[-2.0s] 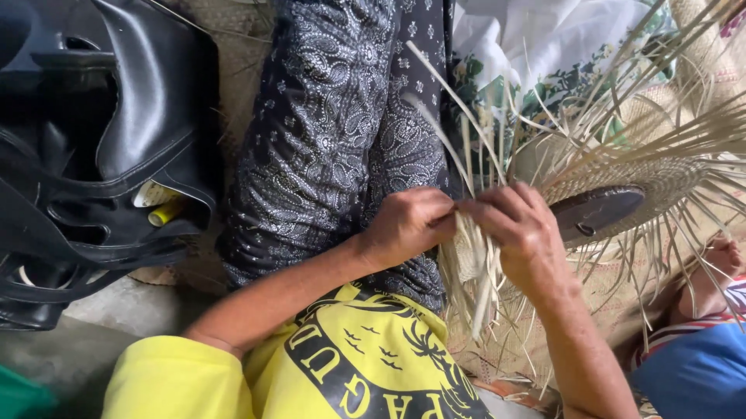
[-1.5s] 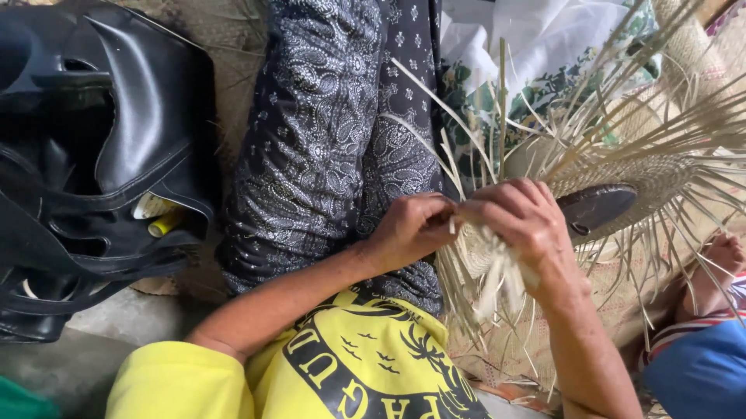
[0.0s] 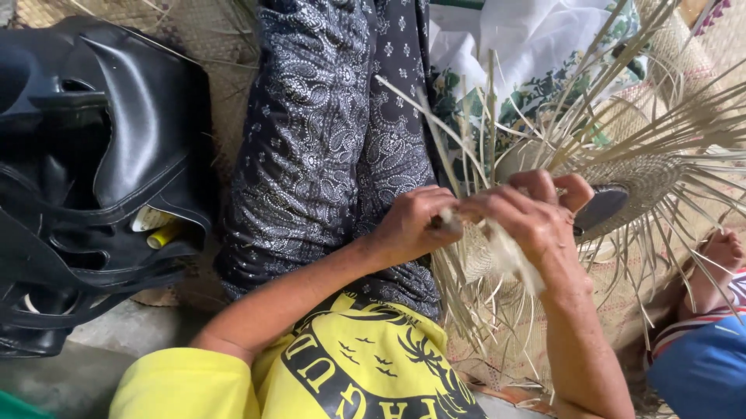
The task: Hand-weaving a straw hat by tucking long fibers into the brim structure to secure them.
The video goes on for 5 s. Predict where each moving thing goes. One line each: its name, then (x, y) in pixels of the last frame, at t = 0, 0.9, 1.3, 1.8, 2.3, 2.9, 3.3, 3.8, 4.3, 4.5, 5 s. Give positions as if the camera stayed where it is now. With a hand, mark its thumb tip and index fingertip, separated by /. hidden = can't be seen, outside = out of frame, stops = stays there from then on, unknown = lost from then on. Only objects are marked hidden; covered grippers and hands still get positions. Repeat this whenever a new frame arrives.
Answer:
partly woven straw hat on a dark round mold: (559, 204) (565, 203) (562, 199) (577, 199) (577, 198) (578, 197) (574, 195) (576, 200) (580, 207) (588, 208) (579, 203)
left hand: (457, 221)/(457, 219) (476, 220)/(469, 215) (467, 219)/(467, 213) (482, 218)/(481, 219) (494, 216)/(483, 215) (494, 214)/(494, 209) (492, 216)/(492, 212) (498, 219)/(479, 218) (505, 224)/(500, 220) (497, 221)/(496, 202) (503, 205)/(500, 205)
right hand: (470, 209)/(471, 209) (491, 220)/(476, 197) (493, 221)/(482, 221) (503, 214)/(496, 212) (501, 208)/(493, 205) (513, 205)/(504, 206) (508, 218)/(501, 209) (512, 212)/(511, 209) (528, 223)/(521, 218) (510, 186)/(506, 200) (513, 236)/(509, 235)

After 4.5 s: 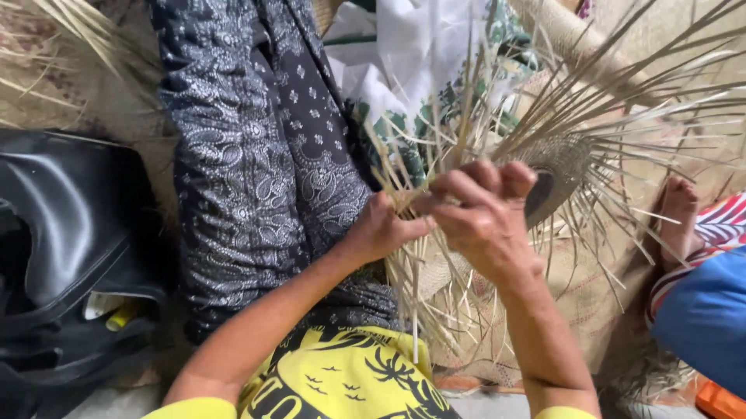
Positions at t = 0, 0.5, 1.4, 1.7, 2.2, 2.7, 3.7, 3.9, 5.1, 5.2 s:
partly woven straw hat on a dark round mold: (501, 196) (493, 192) (500, 193) (500, 192) (489, 193) (488, 196) (491, 205) (481, 196) (453, 204) (453, 204)
left hand: (430, 228)/(427, 210) (429, 212)/(428, 212) (433, 201)/(425, 189) (426, 210)/(422, 192) (434, 206)/(431, 195) (435, 202)/(431, 201) (424, 232)/(435, 218) (386, 234)/(382, 227) (371, 237)/(371, 239) (373, 234)/(368, 234)
right hand: (424, 194)/(426, 207) (446, 238)/(441, 238) (468, 204)/(466, 191) (474, 166)/(474, 131) (546, 144)/(545, 116) (580, 207)/(604, 189) (332, 306)/(311, 300) (408, 267)/(405, 260) (389, 248)/(381, 246) (390, 247)/(385, 248)

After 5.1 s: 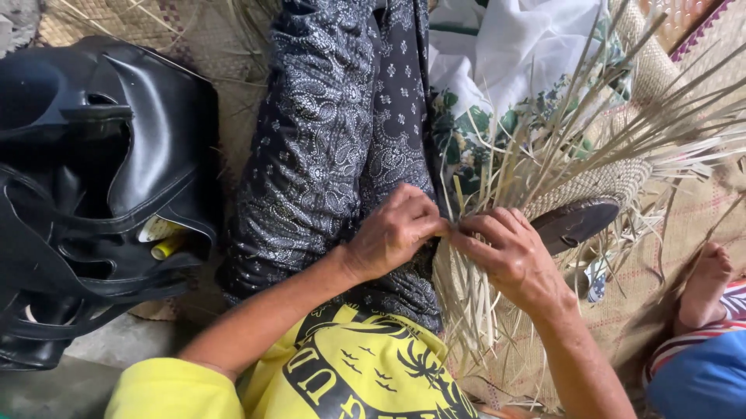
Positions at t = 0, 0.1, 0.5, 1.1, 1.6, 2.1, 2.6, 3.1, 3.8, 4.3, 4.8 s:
partly woven straw hat on a dark round mold: (542, 214) (543, 214) (544, 214) (548, 216) (560, 219) (561, 217) (562, 217) (566, 215) (566, 211) (571, 213) (574, 216)
left hand: (440, 225)/(441, 226) (444, 222)/(440, 221) (447, 233)/(456, 236) (454, 236)/(448, 241) (462, 233)/(458, 236) (463, 230)/(466, 231) (473, 231)/(469, 234) (478, 236)/(474, 234) (486, 230)/(485, 228) (487, 214)/(465, 243) (492, 234)/(489, 228)
right hand: (461, 240)/(453, 237) (463, 240)/(457, 239) (463, 242)/(454, 235) (467, 226)/(461, 224) (474, 243)/(463, 232) (473, 240)/(467, 235) (484, 230)/(477, 220) (493, 231)/(479, 220) (502, 233)/(493, 216) (498, 234)/(480, 224) (504, 229)/(495, 219)

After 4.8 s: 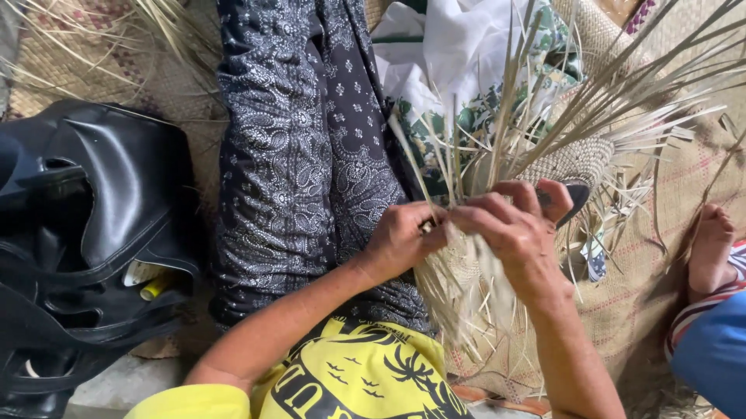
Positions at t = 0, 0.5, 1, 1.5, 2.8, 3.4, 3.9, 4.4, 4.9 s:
partly woven straw hat on a dark round mold: (520, 200) (518, 198) (528, 199) (520, 200) (538, 200) (544, 199) (533, 204) (521, 204) (529, 194)
left hand: (453, 230)/(451, 224) (448, 224)/(449, 218) (461, 219)/(465, 215) (462, 223)/(461, 219) (473, 216)/(464, 214) (482, 211)/(471, 200) (383, 167)/(397, 148) (334, 144)/(346, 153) (429, 234)/(423, 233)
right hand: (464, 223)/(451, 214) (472, 220)/(459, 216) (480, 220)/(467, 215) (476, 219)/(474, 210) (487, 198)/(487, 189) (473, 239)/(457, 236) (562, 396)/(496, 372) (450, 246)/(474, 269) (495, 216)/(495, 207)

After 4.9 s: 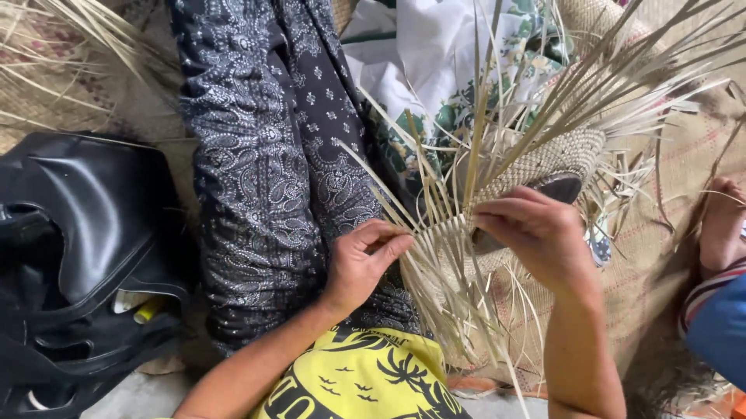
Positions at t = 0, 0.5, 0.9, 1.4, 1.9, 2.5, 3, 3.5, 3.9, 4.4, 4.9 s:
partly woven straw hat on a dark round mold: (508, 198) (511, 190) (502, 183) (509, 196) (509, 202) (522, 205) (496, 204) (485, 205) (469, 210) (450, 216) (453, 212)
left hand: (412, 243)/(405, 243) (452, 220)/(449, 212) (440, 211)/(434, 211) (449, 201)/(460, 204) (457, 219)/(452, 205) (466, 223)/(463, 209) (388, 245)/(381, 245) (382, 242)/(379, 240) (385, 240)/(387, 238) (386, 247)/(386, 249) (383, 244)/(394, 247)
right hand: (478, 219)/(477, 211) (461, 186)/(461, 188) (568, 72)/(573, 105) (449, 240)/(449, 236) (458, 212)/(457, 202) (346, 286)/(347, 286) (487, 245)/(482, 238) (435, 222)/(446, 205) (452, 233)/(455, 225) (394, 253)/(382, 241) (395, 255)/(390, 247)

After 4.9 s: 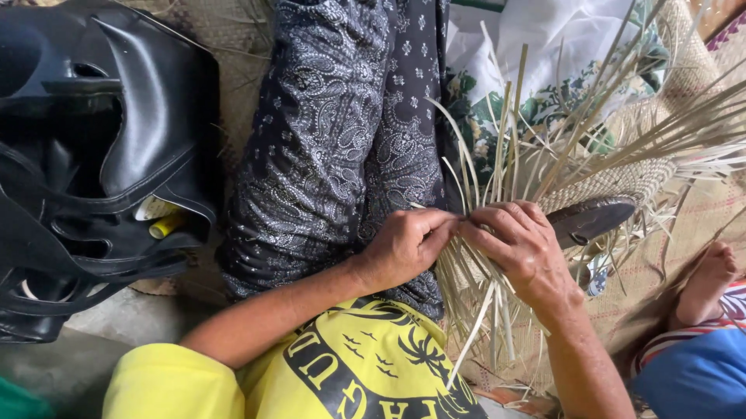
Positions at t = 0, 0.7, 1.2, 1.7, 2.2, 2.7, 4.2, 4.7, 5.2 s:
partly woven straw hat on a dark round mold: (557, 213) (561, 217) (560, 219) (568, 217) (567, 213) (575, 217) (581, 217) stops
left hand: (454, 225)/(461, 231) (458, 230)/(456, 229) (464, 233)/(462, 229) (469, 220)/(475, 222) (470, 225)/(471, 226) (484, 227)/(477, 225) (492, 234)/(498, 224) (501, 223)/(501, 223) (511, 223)/(509, 223)
right hand: (466, 239)/(460, 230) (478, 220)/(471, 207) (483, 227)/(474, 220) (488, 234)/(478, 230) (487, 221)/(481, 211) (504, 227)/(493, 213) (518, 241)/(514, 220) (520, 233)/(513, 230) (530, 226)/(519, 221)

